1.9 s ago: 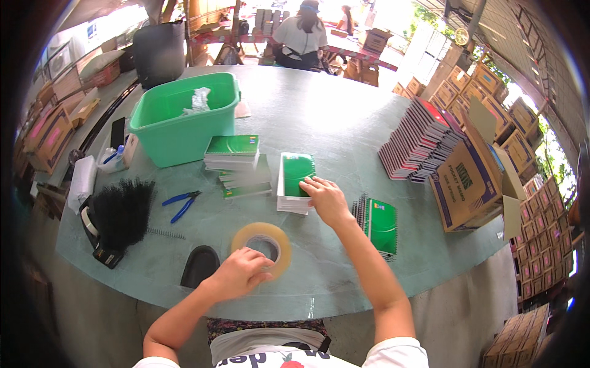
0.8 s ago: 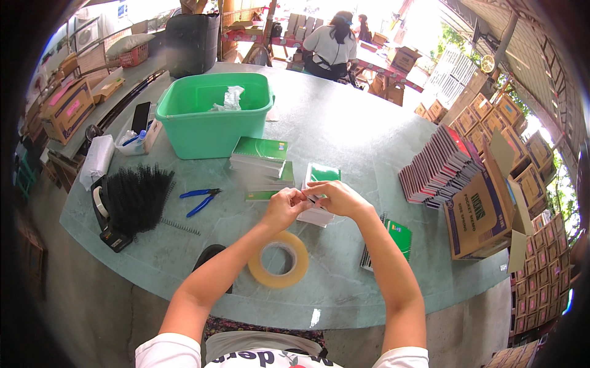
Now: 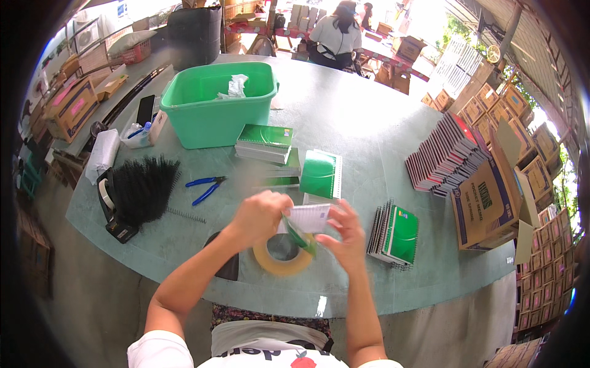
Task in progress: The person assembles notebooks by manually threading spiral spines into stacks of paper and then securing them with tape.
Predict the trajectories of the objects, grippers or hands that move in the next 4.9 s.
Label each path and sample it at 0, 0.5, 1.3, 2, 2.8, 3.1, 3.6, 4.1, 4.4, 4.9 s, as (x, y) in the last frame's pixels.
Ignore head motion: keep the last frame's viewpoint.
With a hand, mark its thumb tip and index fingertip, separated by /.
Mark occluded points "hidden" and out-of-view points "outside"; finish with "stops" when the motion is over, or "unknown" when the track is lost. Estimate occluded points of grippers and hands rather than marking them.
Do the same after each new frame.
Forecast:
green pocket notebook: (305, 224) (313, 205) (309, 230) (289, 227) (287, 222) (291, 223) (293, 222) stops
black spiral coil: (186, 215) (186, 215) (186, 215) (186, 215) (186, 215) (183, 216) (175, 196) (183, 196) (215, 217) (247, 217)
left hand: (289, 210)/(290, 202) (300, 289)/(295, 273) (280, 239)/(294, 229) (281, 231)/(275, 218) (279, 231)/(278, 221) (202, 221)/(204, 213) (184, 197)/(178, 193) (192, 195)/(184, 189) (211, 221)/(204, 209) (259, 217)/(256, 217)
right hand: (318, 234)/(345, 200) (315, 223)/(320, 220) (317, 234)/(317, 223) (295, 236)/(302, 219) (278, 221)/(282, 204) (274, 220)/(276, 213) (274, 219)/(277, 213) (275, 217)/(277, 213) (275, 217)/(277, 212) (274, 214)/(272, 208)

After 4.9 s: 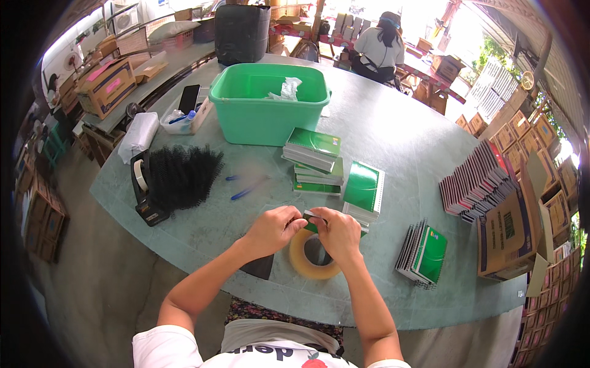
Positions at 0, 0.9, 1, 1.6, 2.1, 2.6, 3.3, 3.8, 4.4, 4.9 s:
black spiral coil: (293, 219) (287, 210) (284, 207) (294, 214) (297, 212) (300, 210) (311, 218) (307, 214) (307, 210) (304, 209)
black rubber pad: (258, 260) (258, 260) (258, 256) (313, 224) (325, 235) (266, 278) (272, 260) (272, 260) (270, 259) (271, 265)
left hand: (303, 221)/(299, 220) (288, 234)/(286, 221) (265, 246)/(266, 232) (297, 225)/(311, 212) (308, 221)/(322, 207) (275, 264)/(285, 248) (305, 224)/(311, 212) (308, 214)/(307, 213) (279, 251)/(279, 232) (271, 259)/(268, 238)
right hand: (316, 220)/(315, 213) (315, 219)/(321, 207) (326, 222)/(332, 213) (334, 233)/(334, 224) (333, 235)/(331, 225) (338, 231)/(337, 220) (336, 234)/(331, 223) (339, 231)/(334, 216) (334, 222)/(336, 215) (332, 222)/(336, 219)

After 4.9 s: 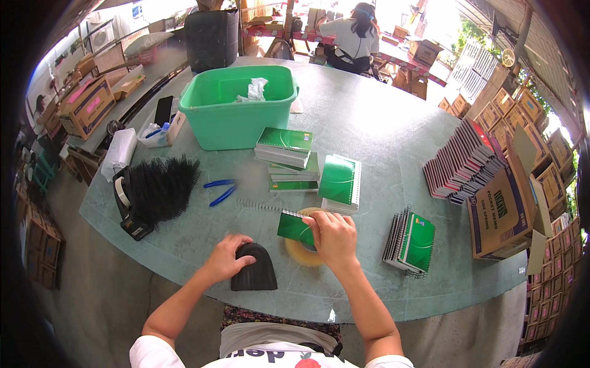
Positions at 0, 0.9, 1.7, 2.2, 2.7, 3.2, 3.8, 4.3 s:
green pocket notebook: (308, 228) (321, 232) (327, 237) (324, 229) (331, 234) (341, 243) (328, 240) (324, 238)
black spiral coil: (275, 209) hidden hidden (319, 224) (327, 232) (336, 236) (322, 231) (321, 231)
black rubber pad: (254, 268) (295, 237) (316, 230) (266, 268) stops
left hand: (254, 261)/(249, 241) (292, 228)/(299, 215) (316, 230)/(322, 217) (303, 240)/(305, 229) (318, 235)/(323, 224) (335, 242)/(337, 234) (341, 251)/(348, 237) (338, 249)/(351, 240)
right hand: (308, 220)/(313, 216) (322, 230)/(324, 221) (322, 241)/(317, 227) (333, 234)/(332, 219) (337, 239)/(338, 227) (349, 243)/(348, 234) (340, 248)/(339, 241) (344, 249)/(342, 243)

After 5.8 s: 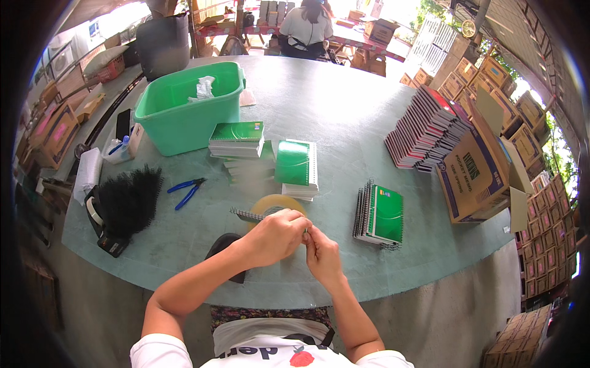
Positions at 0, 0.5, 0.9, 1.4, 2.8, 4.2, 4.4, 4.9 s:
green pocket notebook: (275, 228) (406, 182) (388, 212) stops
green pocket notebook: (294, 163) (294, 163) (294, 163) (296, 163) (289, 198) (283, 219) (278, 214) (282, 214)
black spiral coil: (264, 219) (398, 183) (371, 210) stops
left hand: (301, 236)/(306, 227) (272, 213)/(267, 199) (264, 236)/(261, 229) (241, 257)/(235, 239) (272, 207)/(273, 194) (151, 190)/(143, 182) (144, 194)/(134, 186) (166, 207)/(160, 208)
right hand: (306, 236)/(304, 223) (393, 221)/(398, 209) (374, 239)/(383, 228) (310, 192)/(307, 174) (307, 216)/(331, 183) (285, 223)/(284, 213) (283, 219)/(281, 209) (287, 220)/(285, 208)

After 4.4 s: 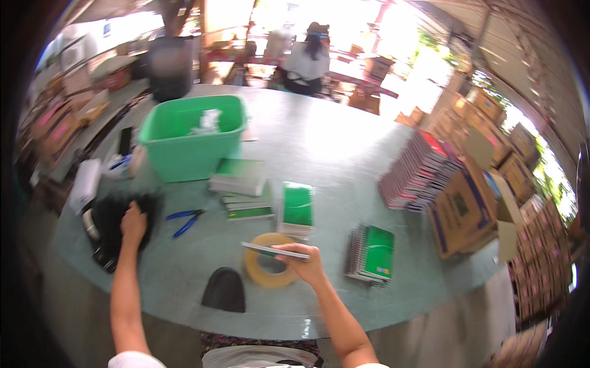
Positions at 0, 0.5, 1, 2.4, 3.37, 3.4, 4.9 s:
black spiral coil: hidden (164, 221) (226, 246) (229, 246) (228, 238) (235, 239) (265, 249)
black rubber pad: (224, 290) (224, 290) (224, 290) (224, 290) (241, 273) (239, 283) (266, 306)
left hand: (142, 216)/(133, 206) (164, 233)/(158, 232) (237, 249)/(235, 240) (245, 251)/(242, 244) (235, 266)/(246, 251) (237, 266)/(247, 252) (272, 286)/(276, 280)

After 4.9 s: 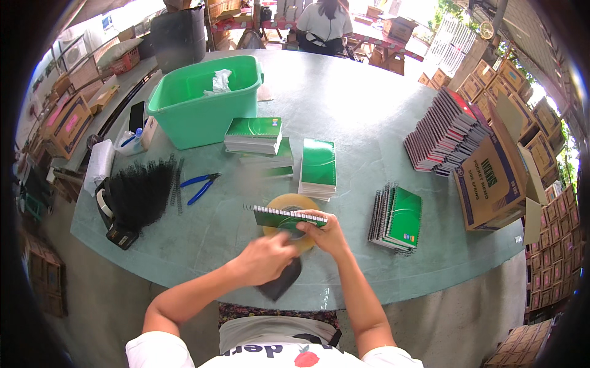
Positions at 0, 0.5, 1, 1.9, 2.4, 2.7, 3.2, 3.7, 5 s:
green pocket notebook: (289, 219) (293, 217) (286, 220) (288, 220) (342, 208) (409, 216) stops
green pocket notebook: (318, 163) (318, 163) (318, 163) (318, 163) (318, 163) (318, 163) (318, 163) (319, 160) (302, 226)
black spiral coil: (281, 212) (282, 209) (280, 212) (281, 214) (367, 215) (427, 218) (423, 222) stops
black rubber pad: (279, 276) (248, 273) (248, 273) (248, 273) (248, 273) (248, 273) (248, 273) (241, 265) (244, 271)
left hand: (288, 253)/(293, 245) (306, 231)/(307, 221) (319, 236)/(318, 227) (317, 233)/(324, 224) (335, 266)/(348, 249) (313, 249)/(322, 237) (305, 256)/(313, 248) (252, 254)/(256, 247) (282, 228)/(291, 216)
right hand: (301, 224)/(295, 213) (306, 225)/(305, 212) (312, 231)/(304, 227) (310, 231)/(306, 224) (353, 216)/(355, 203) (418, 213)/(424, 199) (364, 196)/(365, 171) (316, 185)/(300, 177) (304, 232)/(309, 215)

